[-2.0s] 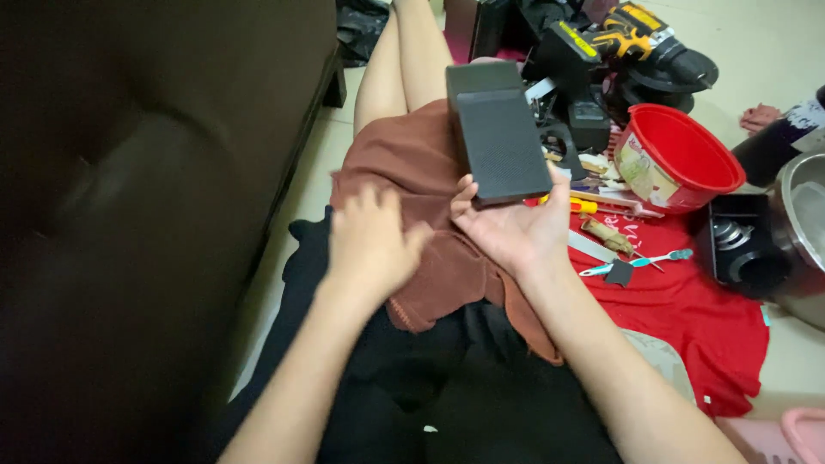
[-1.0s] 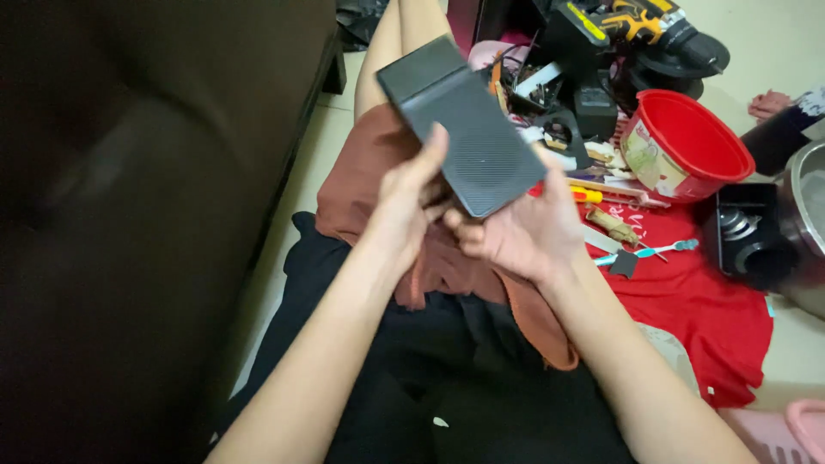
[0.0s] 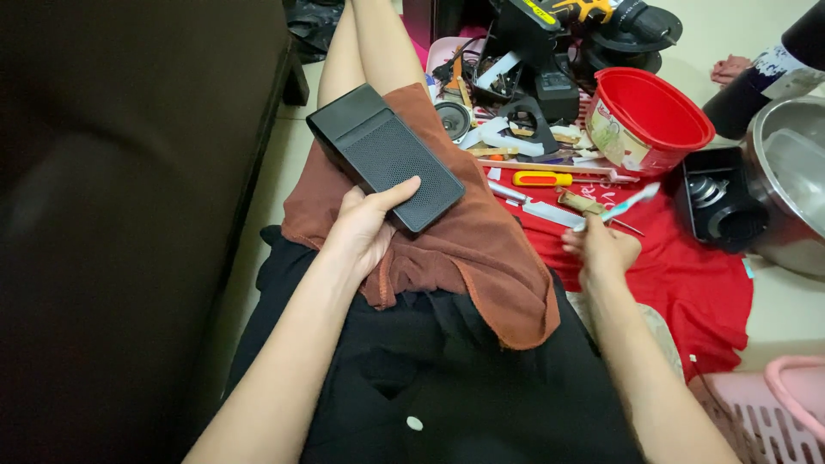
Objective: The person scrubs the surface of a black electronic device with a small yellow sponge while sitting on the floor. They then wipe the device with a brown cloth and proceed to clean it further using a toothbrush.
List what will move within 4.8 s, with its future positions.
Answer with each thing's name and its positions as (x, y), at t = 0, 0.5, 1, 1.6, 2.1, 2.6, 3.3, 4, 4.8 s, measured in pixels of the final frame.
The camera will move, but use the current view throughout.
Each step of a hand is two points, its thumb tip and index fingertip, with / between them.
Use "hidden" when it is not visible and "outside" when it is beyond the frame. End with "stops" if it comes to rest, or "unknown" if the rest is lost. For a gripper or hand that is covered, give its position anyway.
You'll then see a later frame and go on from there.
black rectangular speaker casing: (384, 157) (372, 155) (367, 154) (366, 152) (368, 150) (363, 151) (360, 148) (368, 157) (366, 156)
white and teal toothbrush: (616, 210) (402, 93) (435, 133) (370, 149) (372, 158) (477, 134) (524, 113) (408, 142) (403, 143)
left hand: (418, 177)/(396, 172) (408, 195)/(372, 166) (417, 216)/(363, 164) (419, 217)/(364, 168) (419, 217)/(365, 168) (407, 206)/(365, 171) (404, 208)/(355, 168) (408, 216)/(359, 173) (416, 228)/(355, 173)
right hand: (591, 220)/(588, 231) (449, 136)/(439, 143) (503, 131)/(488, 145) (401, 175)/(414, 170) (400, 190)/(384, 163) (481, 152)/(482, 181) (499, 157)/(535, 156) (427, 163)/(420, 144) (422, 165)/(419, 148)

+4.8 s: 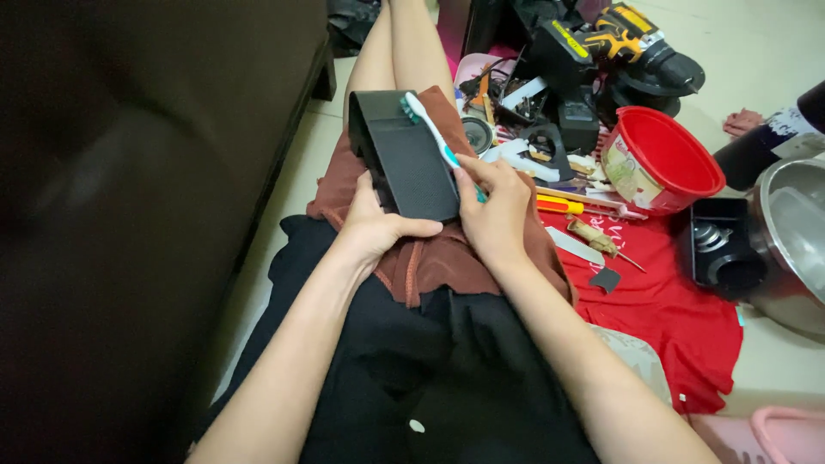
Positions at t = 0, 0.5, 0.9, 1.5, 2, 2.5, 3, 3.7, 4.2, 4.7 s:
white and teal toothbrush: (445, 148) (438, 153) (440, 151) (436, 158) (432, 161) (438, 163) (449, 165) stops
right hand: (458, 171)/(457, 155) (454, 179)/(449, 159) (456, 177)/(450, 158) (449, 179)/(451, 163) (448, 183)/(447, 163) (451, 183)/(450, 170) (462, 170)/(465, 177) (460, 167)/(467, 179) (463, 169)/(466, 175) (470, 169)/(467, 170)

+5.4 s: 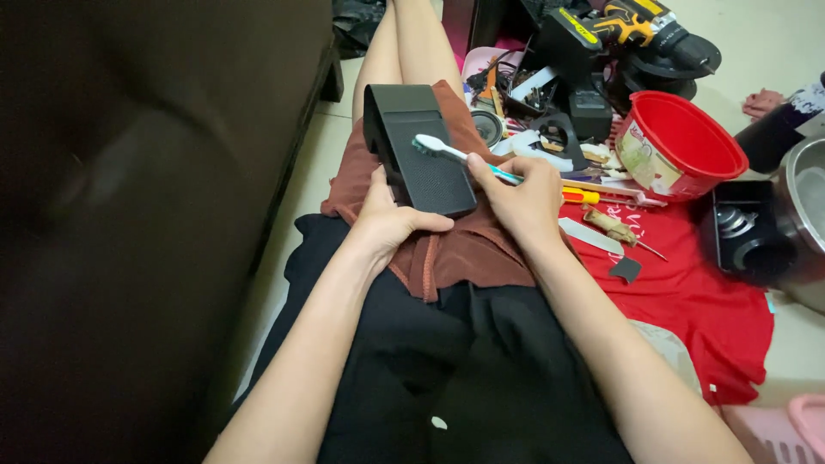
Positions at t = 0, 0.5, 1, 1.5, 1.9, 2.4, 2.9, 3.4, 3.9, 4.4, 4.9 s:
white and teal toothbrush: (472, 160) (473, 160) (470, 162) (472, 159) (473, 160) (474, 157) (473, 156) (471, 159) (486, 144) (469, 164) (478, 158)
right hand: (471, 162)/(489, 181) (474, 162)/(493, 171) (467, 167)/(488, 177) (472, 163)/(492, 177) (473, 163)/(492, 177) (478, 163)/(489, 175) (478, 161)/(489, 172) (475, 164)/(487, 174) (489, 149)/(508, 160) (469, 167)/(486, 178) (480, 162)/(495, 179)

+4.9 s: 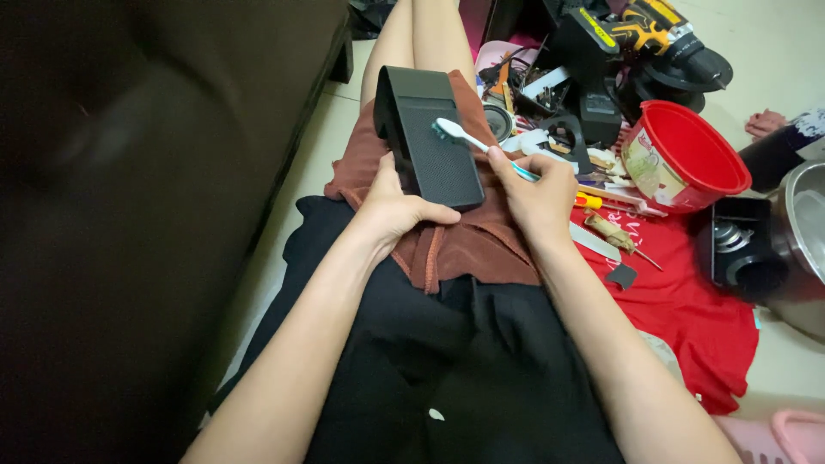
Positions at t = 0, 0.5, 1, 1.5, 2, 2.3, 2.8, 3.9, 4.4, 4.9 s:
right hand: (492, 155)/(505, 174) (481, 165)/(494, 173) (487, 157)/(496, 166) (494, 154)/(499, 150) (491, 153)/(509, 161) (486, 162)/(500, 167) (494, 152)/(510, 168) (502, 147)/(515, 161) (498, 150)/(508, 159) (498, 152)/(506, 162)

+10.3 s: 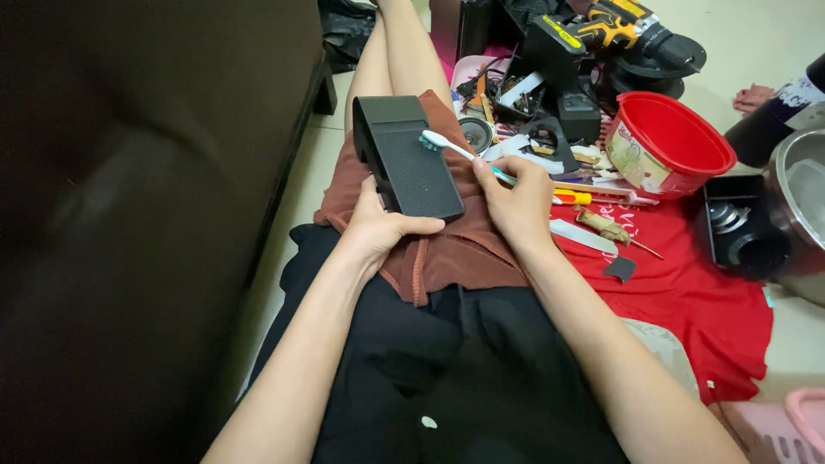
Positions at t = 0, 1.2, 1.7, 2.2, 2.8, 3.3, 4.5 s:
white and teal toothbrush: (473, 159) (451, 167) (463, 162) stops
right hand: (475, 162)/(480, 170) (456, 174)/(461, 176) (466, 167)/(472, 173) stops

